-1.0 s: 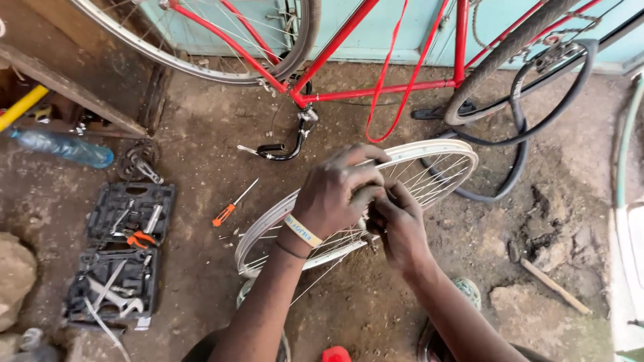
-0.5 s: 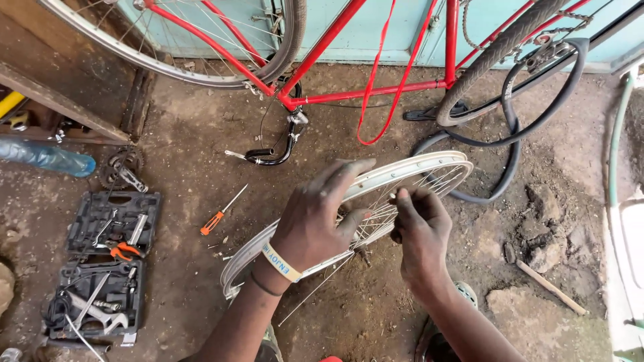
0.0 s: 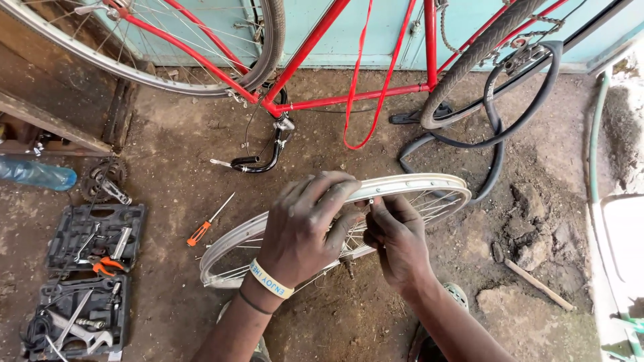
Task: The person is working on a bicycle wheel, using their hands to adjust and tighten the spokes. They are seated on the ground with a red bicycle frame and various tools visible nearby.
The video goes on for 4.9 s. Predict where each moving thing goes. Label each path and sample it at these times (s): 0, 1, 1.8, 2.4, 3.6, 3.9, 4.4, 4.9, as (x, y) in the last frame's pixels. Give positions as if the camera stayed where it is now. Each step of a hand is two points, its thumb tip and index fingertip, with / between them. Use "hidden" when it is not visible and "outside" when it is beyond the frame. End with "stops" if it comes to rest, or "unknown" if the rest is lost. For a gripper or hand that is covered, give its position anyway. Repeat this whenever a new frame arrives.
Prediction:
silver spoked bicycle wheel without tire: (337, 229) (346, 217) (350, 227) (376, 224) (378, 228) (377, 227) (385, 221) (394, 219)
small round black spoke wrench: hidden (354, 246) (363, 246) (364, 241) (378, 244) (379, 243) (366, 243) (368, 242)
left hand: (357, 209)/(358, 186) (341, 205)/(344, 203) (349, 194)/(356, 201) (350, 195)/(353, 194) (365, 205)/(370, 211) (362, 205)/(368, 209) (353, 205)/(377, 202) (347, 202)/(375, 197)
right hand: (374, 202)/(370, 201) (347, 222)/(337, 216) (354, 218)/(354, 225) (359, 211)/(356, 205) (388, 195)/(379, 227) (374, 212)/(369, 223) (365, 214)/(358, 218) (362, 211)/(361, 209)

